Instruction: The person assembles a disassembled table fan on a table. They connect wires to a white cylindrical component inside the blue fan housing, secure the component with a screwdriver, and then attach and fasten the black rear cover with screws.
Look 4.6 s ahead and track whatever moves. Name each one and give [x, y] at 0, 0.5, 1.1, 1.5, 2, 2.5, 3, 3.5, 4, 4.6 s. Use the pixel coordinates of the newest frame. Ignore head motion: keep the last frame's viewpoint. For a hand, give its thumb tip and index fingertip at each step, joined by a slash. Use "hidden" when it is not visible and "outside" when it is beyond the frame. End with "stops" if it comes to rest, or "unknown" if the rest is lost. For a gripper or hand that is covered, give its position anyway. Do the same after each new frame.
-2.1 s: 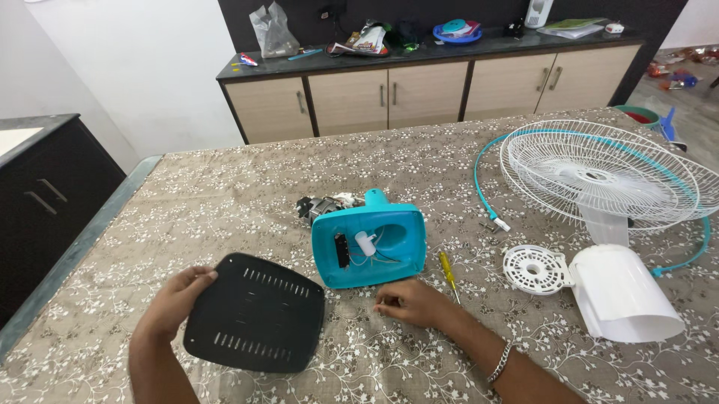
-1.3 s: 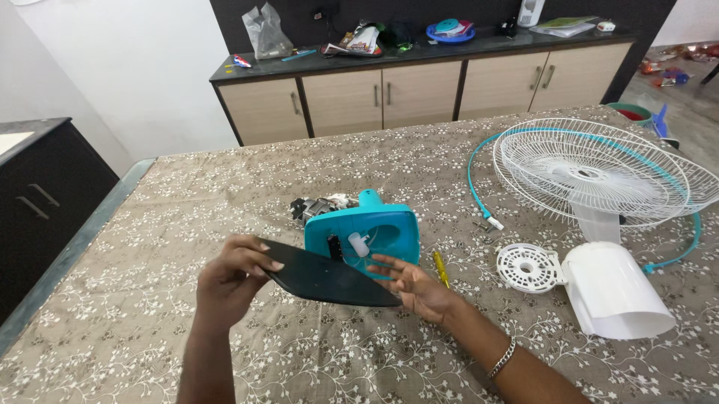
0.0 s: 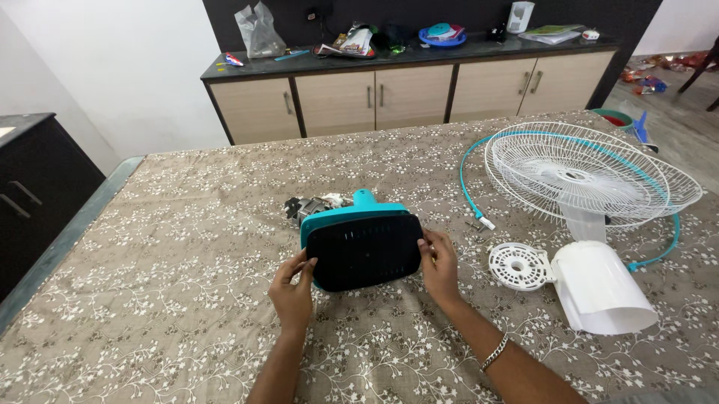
left hand: [314, 261]/[306, 250] [299, 255]/[296, 243] [302, 256]/[300, 244] [304, 254]/[301, 242] [301, 252]/[298, 242] [312, 246]/[296, 220] [313, 244]/[302, 219] [317, 241]/[307, 218] [319, 244]/[306, 221] [319, 247]/[316, 230]
right hand: [421, 241]/[421, 229] [416, 244]/[415, 234] [416, 243]/[416, 233] [416, 243]/[416, 233] [414, 245]/[416, 235] [411, 249]/[415, 234] [415, 234]/[412, 223] [416, 219]/[407, 224] [418, 215]/[416, 215] [448, 248]/[451, 246]

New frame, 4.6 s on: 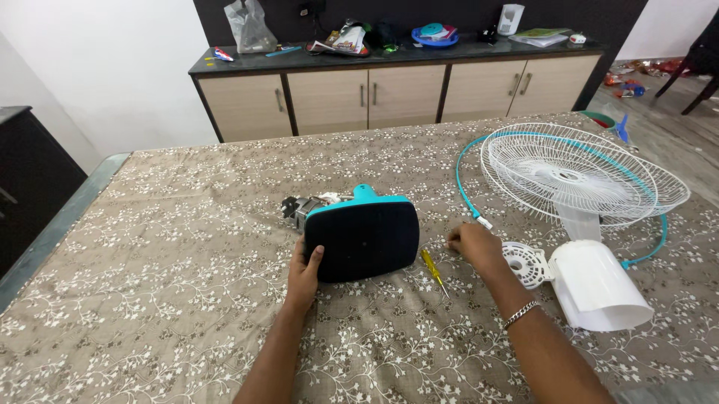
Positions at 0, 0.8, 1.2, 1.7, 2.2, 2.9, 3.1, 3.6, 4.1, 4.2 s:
black vented cover: [363, 241] [362, 242] [362, 238] [357, 225] [358, 220] [357, 251] [360, 252] [364, 249] [370, 245] [368, 243]
small metal screw: hidden [410, 220] [363, 248] [346, 238] [330, 234] [408, 225] [428, 222] hidden hidden hidden
left hand: [320, 246]/[316, 228] [318, 247]/[307, 223] [319, 251]/[303, 224] [317, 248]/[301, 222] [306, 227]/[311, 216] [315, 250]/[301, 242] [315, 255]/[306, 245] [315, 256]/[310, 248] [320, 251]/[314, 241] [317, 249]/[311, 239]
right hand: [448, 246]/[450, 244] [410, 226]/[409, 220] [366, 254]/[366, 247] [349, 246]/[346, 238] [334, 240]/[330, 233] [417, 222]/[412, 218] [432, 227]/[430, 226] [420, 239]/[426, 225] [422, 233]/[424, 225] [421, 230]/[423, 222]

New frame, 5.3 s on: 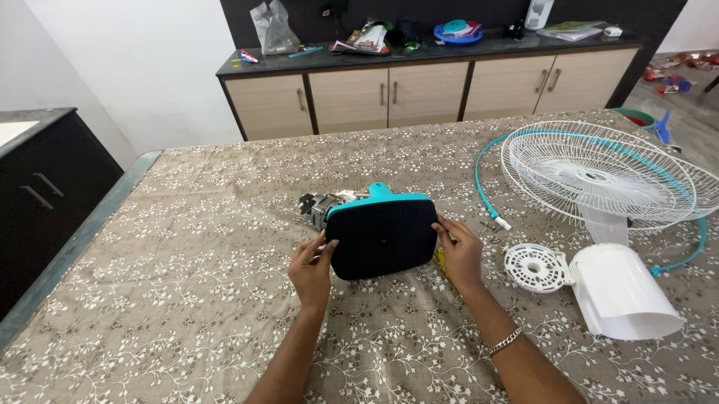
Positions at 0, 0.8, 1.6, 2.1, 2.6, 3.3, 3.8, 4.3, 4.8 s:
black vented cover: [382, 239] [383, 239] [377, 244] [376, 245] [379, 244] [380, 242] [380, 240] [376, 221] [406, 228]
small metal screw: hidden hidden hidden hidden hidden hidden [432, 206] [365, 231] [338, 224]
left hand: [334, 245]/[327, 233] [332, 235]/[339, 222] [321, 235]/[332, 230] [321, 239]/[333, 231] [357, 240]/[335, 229] [354, 234]/[337, 219] [339, 227]/[330, 215] [351, 230]/[331, 213] [355, 238]/[330, 213]
right hand: [434, 226]/[436, 215] [435, 229]/[438, 218] [429, 212]/[423, 230] [426, 212]/[422, 218] [430, 212]/[425, 218] [443, 206]/[435, 207] [436, 211]/[433, 203] [373, 233]/[367, 226] [344, 225]/[346, 223]

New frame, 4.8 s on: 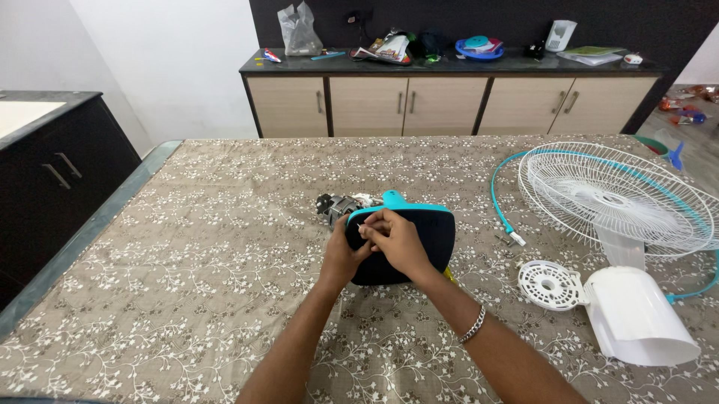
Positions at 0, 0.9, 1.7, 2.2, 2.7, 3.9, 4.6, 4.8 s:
black vented cover: [425, 236] [423, 237] [397, 246] [402, 244] [404, 243] [404, 229] stops
yellow screwdriver: [448, 274] [448, 274] [448, 274] [456, 277] [478, 240] [377, 245] [374, 244] [367, 236]
right hand: [365, 228]/[367, 226] [355, 228]/[365, 229] [432, 224]/[440, 232] [447, 280]/[451, 264] [469, 236]/[479, 237] [370, 251]/[378, 242] [369, 252]/[376, 246] [367, 257]/[366, 245]

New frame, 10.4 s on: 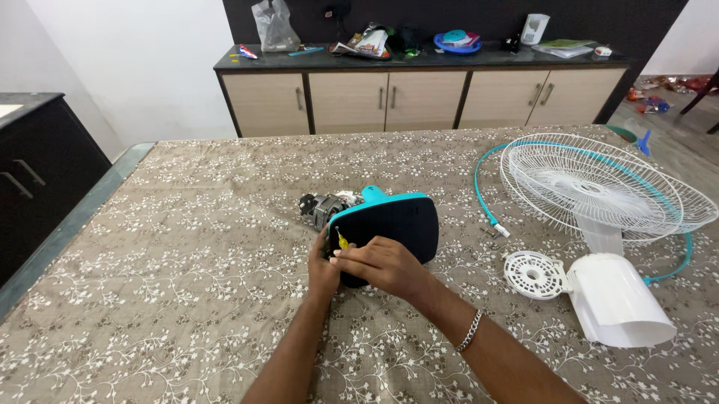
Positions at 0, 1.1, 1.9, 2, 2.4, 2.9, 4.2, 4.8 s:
black vented cover: [385, 229] [387, 225] [386, 232] [386, 231] [387, 226] [378, 225] [375, 243] [377, 242]
yellow screwdriver: [343, 241] [345, 240] [346, 247] [346, 247] [345, 240] [345, 238] [477, 250] [479, 246]
right hand: [350, 268]/[335, 260] [356, 259]/[344, 253] [350, 279]/[335, 275] [350, 278]/[336, 274] [351, 271]/[344, 255] [348, 263]/[349, 252] [473, 254]/[473, 245] [480, 250]/[478, 245]

